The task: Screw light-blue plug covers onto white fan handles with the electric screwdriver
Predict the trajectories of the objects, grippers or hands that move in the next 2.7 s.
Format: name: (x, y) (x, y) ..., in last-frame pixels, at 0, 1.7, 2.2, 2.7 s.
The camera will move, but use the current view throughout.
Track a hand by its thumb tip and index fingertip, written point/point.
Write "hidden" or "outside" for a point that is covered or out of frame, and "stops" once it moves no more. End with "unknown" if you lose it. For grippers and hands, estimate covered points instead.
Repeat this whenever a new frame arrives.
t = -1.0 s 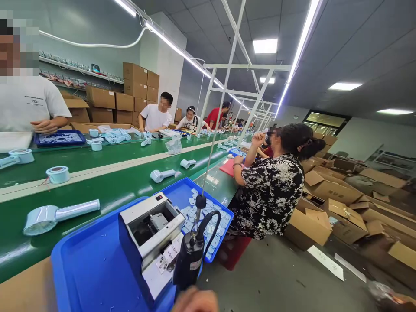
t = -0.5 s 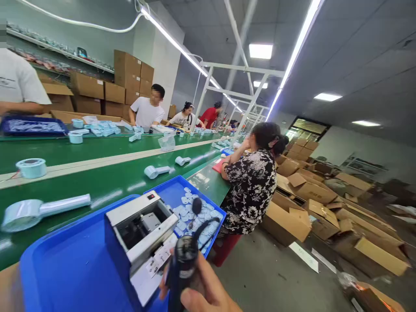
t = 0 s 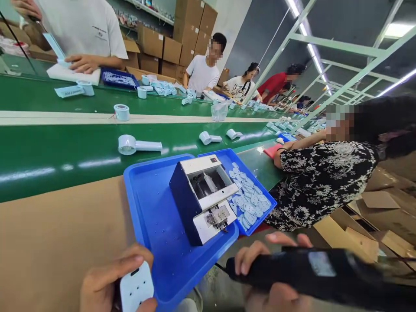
black electric screwdriver: (306, 273) hidden hidden (311, 225)
fan handle with light-blue plug cover: (136, 290) (131, 298) (131, 298) (143, 291)
left hand: (148, 280)/(142, 259) (168, 299)/(150, 267) (165, 297)/(151, 266) (169, 301)/(156, 265)

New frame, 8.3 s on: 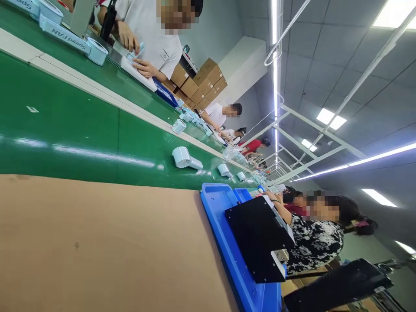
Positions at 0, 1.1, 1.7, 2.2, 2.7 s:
clear plastic bag of screws: hidden hidden outside (340, 234) (329, 223)

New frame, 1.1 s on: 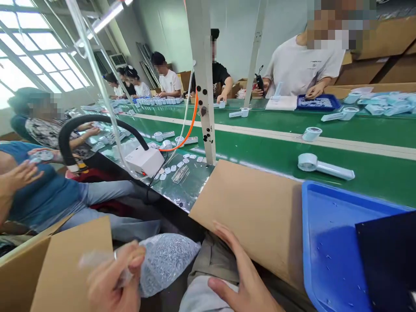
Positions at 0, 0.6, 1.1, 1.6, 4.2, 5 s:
clear plastic bag of screws: (159, 261) (386, 259) (368, 198) (402, 204) (415, 198) (348, 196)
left hand: (135, 241)/(144, 247) (392, 214)/(389, 213) (374, 200)/(339, 160) outside/(383, 182) outside/(376, 163) (343, 201)/(323, 183)

